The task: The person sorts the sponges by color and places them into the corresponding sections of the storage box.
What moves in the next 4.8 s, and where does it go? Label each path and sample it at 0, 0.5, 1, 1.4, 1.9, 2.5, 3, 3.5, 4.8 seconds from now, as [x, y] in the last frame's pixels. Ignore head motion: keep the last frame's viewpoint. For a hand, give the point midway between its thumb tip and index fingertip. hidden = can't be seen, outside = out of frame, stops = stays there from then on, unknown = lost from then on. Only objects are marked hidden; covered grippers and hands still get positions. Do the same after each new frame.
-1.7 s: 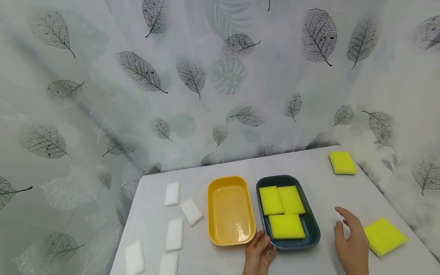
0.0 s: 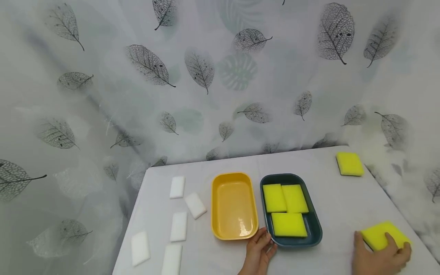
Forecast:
yellow sponge: [385, 238] [388, 238] [390, 239] [384, 238] [357, 224] [328, 211] [304, 207] [295, 206] [285, 202]
right hand: [380, 241] [383, 237] [385, 238] [381, 238] [356, 227] [326, 217] [305, 214] [295, 214] [282, 208]

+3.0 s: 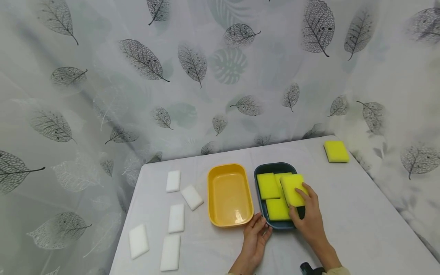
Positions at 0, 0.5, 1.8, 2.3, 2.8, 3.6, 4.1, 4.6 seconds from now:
yellow sponge: [294, 190] [286, 190] [277, 187] [277, 190] [277, 190] [270, 188] [269, 190] [270, 192]
right hand: [296, 199] [287, 199] [275, 195] [274, 199] [273, 199] [271, 196] [271, 202] [278, 197]

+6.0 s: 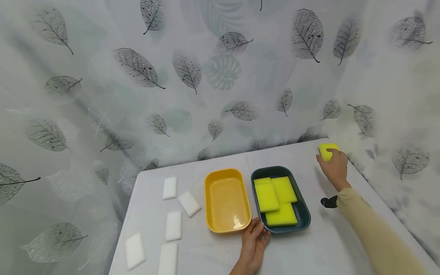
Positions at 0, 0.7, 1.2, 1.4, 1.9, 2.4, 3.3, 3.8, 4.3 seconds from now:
yellow sponge: [329, 151] [328, 152] [328, 152] [329, 152] [330, 154] [326, 158] [307, 177] [298, 182] [291, 190]
right hand: [326, 152] [332, 158] [333, 159] [334, 158] [335, 160] [331, 166] [311, 187] [301, 193] [294, 201]

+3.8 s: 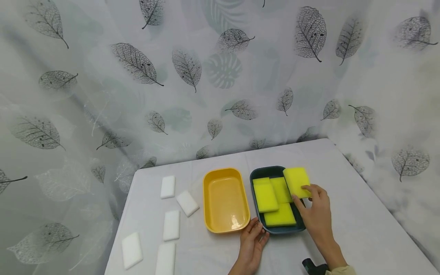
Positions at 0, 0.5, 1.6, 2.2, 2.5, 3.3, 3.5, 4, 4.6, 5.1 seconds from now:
yellow sponge: [298, 183] [290, 191] stops
white sponge: [166, 260] [166, 260] [166, 260] [166, 260] [166, 260] [166, 260] [166, 260] [166, 260] [166, 260] [171, 248]
left hand: [262, 221] [262, 221] [265, 217] [268, 217] [269, 220] [258, 232] [242, 226] [206, 225] [180, 236] [169, 248]
right hand: [300, 194] [294, 202] [292, 201] [294, 201] [294, 201] [273, 206] [265, 210] [251, 215] stops

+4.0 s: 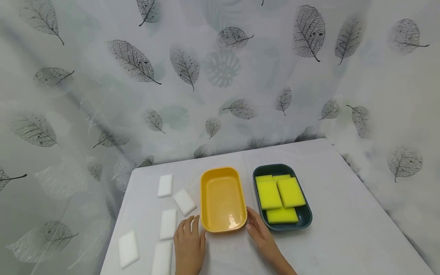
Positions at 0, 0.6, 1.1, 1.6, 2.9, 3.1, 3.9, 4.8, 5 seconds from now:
white sponge: [162, 259] [162, 259] [168, 247] [167, 248] [174, 229] [180, 221] [211, 195] [226, 183] [228, 184]
left hand: [204, 224] [177, 235] [166, 247] [167, 255] [175, 228] [182, 219] [213, 195] [227, 181] [228, 181]

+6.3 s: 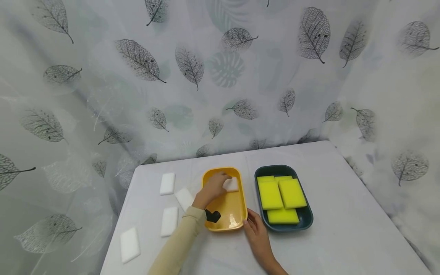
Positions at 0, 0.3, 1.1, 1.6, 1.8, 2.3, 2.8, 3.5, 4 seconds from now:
left hand: [230, 184] [223, 175] [190, 167] [173, 172] [169, 175] [167, 181] [168, 184] [165, 181] [173, 180]

